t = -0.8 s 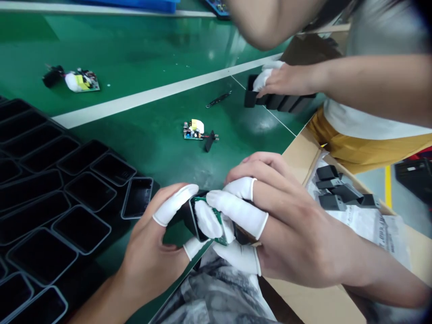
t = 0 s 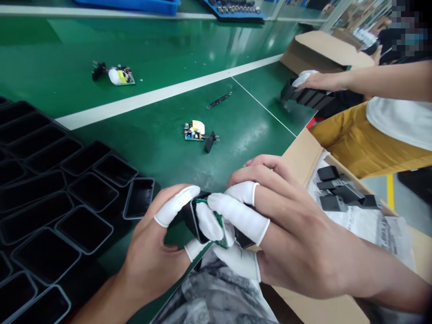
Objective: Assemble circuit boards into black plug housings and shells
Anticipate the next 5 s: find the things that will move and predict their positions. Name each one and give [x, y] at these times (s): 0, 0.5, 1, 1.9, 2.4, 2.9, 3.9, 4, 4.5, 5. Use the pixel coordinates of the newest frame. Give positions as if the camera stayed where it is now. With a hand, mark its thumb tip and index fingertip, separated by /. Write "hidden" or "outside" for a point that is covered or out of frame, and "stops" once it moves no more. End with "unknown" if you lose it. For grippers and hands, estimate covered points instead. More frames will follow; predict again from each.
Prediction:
black plug housing: [190, 218] [192, 218] [188, 219] [195, 220] [199, 221] [198, 220] [198, 221] stops
circuit board with white paste and black plug cap: [213, 222] [213, 222] [205, 221] [200, 217] [202, 216] [205, 213] [205, 215] [199, 219] stops
left hand: [200, 226]/[200, 193] [201, 225]/[201, 193] [206, 227]/[199, 194] [203, 224]/[197, 194] [204, 222]/[198, 195] [203, 223]/[198, 195] [199, 224]/[199, 196] [199, 225]/[199, 195] [193, 226]/[200, 197] [190, 226]/[198, 196]
right hand: [240, 224]/[250, 246] [240, 222]/[250, 245] [228, 238]/[214, 202] [213, 244]/[208, 217] [217, 240]/[210, 214] [228, 237]/[210, 229] [228, 227]/[215, 217] [222, 239]/[205, 220] [208, 242]/[200, 211] [207, 236]/[200, 209]

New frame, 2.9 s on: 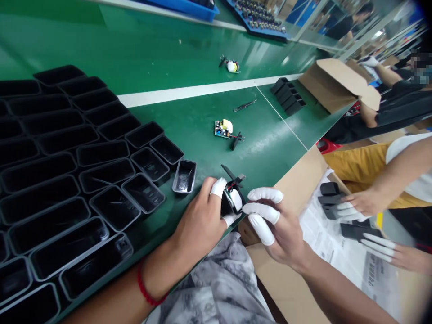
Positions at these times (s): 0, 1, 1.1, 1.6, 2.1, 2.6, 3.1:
black plug housing: [227, 203] [228, 203] [227, 204] [228, 205] [228, 205] [245, 190] [255, 165]
circuit board with white paste and black plug cap: [234, 198] [235, 199] [235, 199] [235, 197] [234, 197] [249, 172] [260, 154]
left hand: [224, 209]/[227, 183] [220, 210]/[228, 183] [221, 210]/[228, 183] [217, 210]/[229, 184] [214, 209]/[226, 184] [239, 207]/[234, 169] [229, 203]/[226, 175]
right hand: [254, 220]/[242, 210] [254, 212]/[248, 200] [249, 221]/[242, 200] [235, 223]/[237, 193] [232, 219]/[235, 192] [259, 185]/[244, 172] [260, 177]/[260, 164]

